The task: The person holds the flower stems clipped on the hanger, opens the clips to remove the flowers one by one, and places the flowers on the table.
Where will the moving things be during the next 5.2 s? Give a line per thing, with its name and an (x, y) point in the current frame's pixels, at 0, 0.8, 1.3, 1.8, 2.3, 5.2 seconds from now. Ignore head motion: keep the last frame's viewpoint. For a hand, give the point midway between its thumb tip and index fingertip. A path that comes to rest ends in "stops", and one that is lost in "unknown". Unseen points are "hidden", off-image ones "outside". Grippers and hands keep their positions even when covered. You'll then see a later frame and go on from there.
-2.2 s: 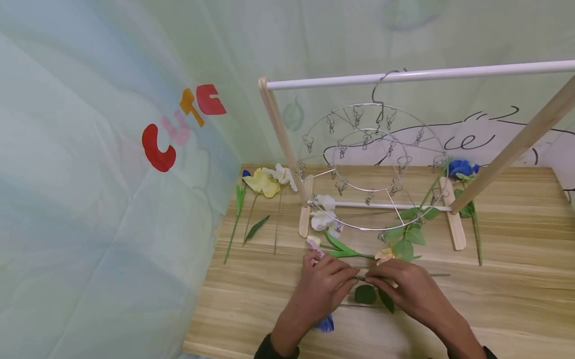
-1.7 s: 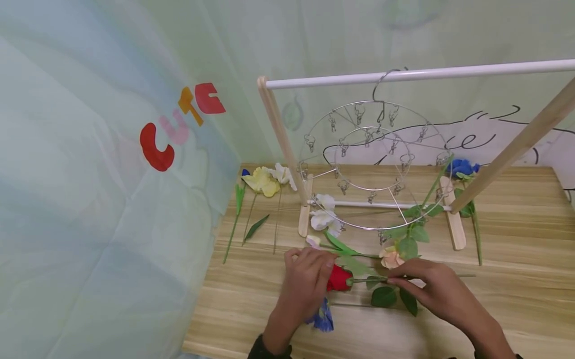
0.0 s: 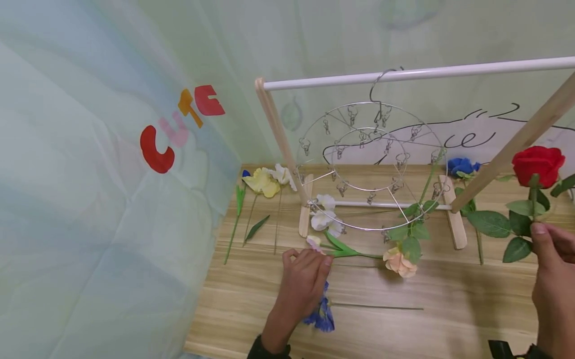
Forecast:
red rose with leafy stem: (534, 216) (534, 199) (519, 195) (499, 189) (487, 188) hidden
right hand: (521, 221) (521, 206) (508, 202) (490, 195) (479, 192) unknown

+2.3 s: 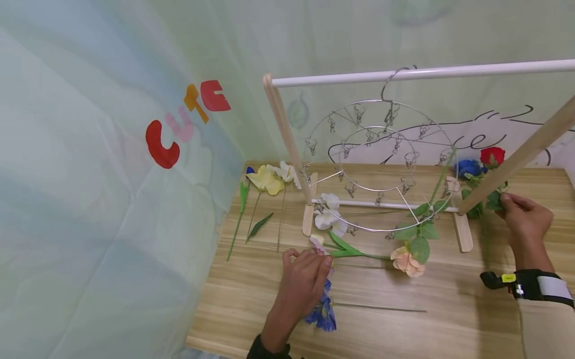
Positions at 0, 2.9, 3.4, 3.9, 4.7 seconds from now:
red rose with leafy stem: (497, 191) hidden hidden (509, 198) (503, 195)

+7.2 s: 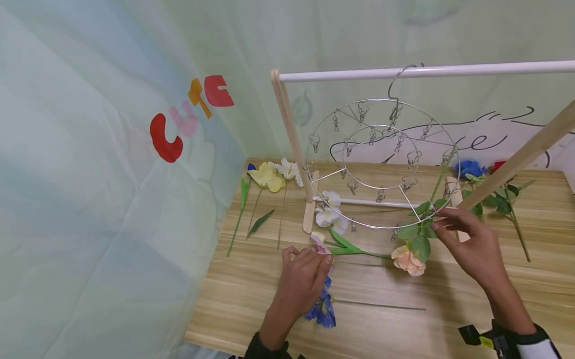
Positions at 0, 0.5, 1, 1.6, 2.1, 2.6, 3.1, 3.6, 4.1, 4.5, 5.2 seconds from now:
peach rose with leafy stem: (421, 224) (417, 226) (399, 237) (366, 245) (355, 244) (356, 245) (358, 247) (359, 250) (360, 254) (361, 257) (363, 260)
left hand: (317, 264) (319, 263) (325, 263) (337, 254) (344, 253) (343, 249) (343, 250) (343, 251) (342, 255) (341, 260) (343, 263)
right hand: (421, 220) (409, 222) (390, 232) (362, 239) (344, 240) (345, 240) (345, 237) (346, 239) (347, 238) (350, 233) (349, 254)

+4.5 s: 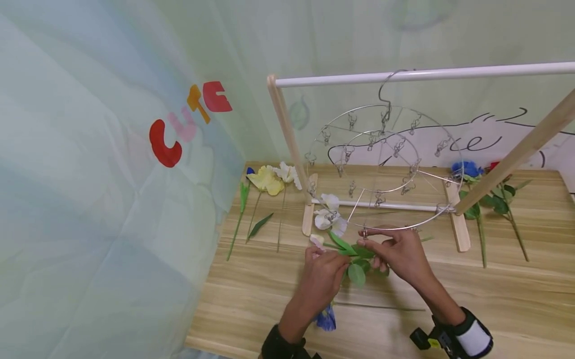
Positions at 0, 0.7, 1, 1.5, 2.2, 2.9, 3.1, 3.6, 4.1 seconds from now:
peach rose with leafy stem: (359, 258) (362, 261) (363, 263) (364, 266) (375, 271) (399, 269) (409, 266) (433, 260) (455, 255)
left hand: (339, 262) (342, 264) (343, 265) (345, 268) (349, 269) (344, 265) stops
right hand: (348, 235) (347, 255) (348, 262) (351, 268) (363, 271) (393, 268) (402, 266) (425, 261) (448, 256)

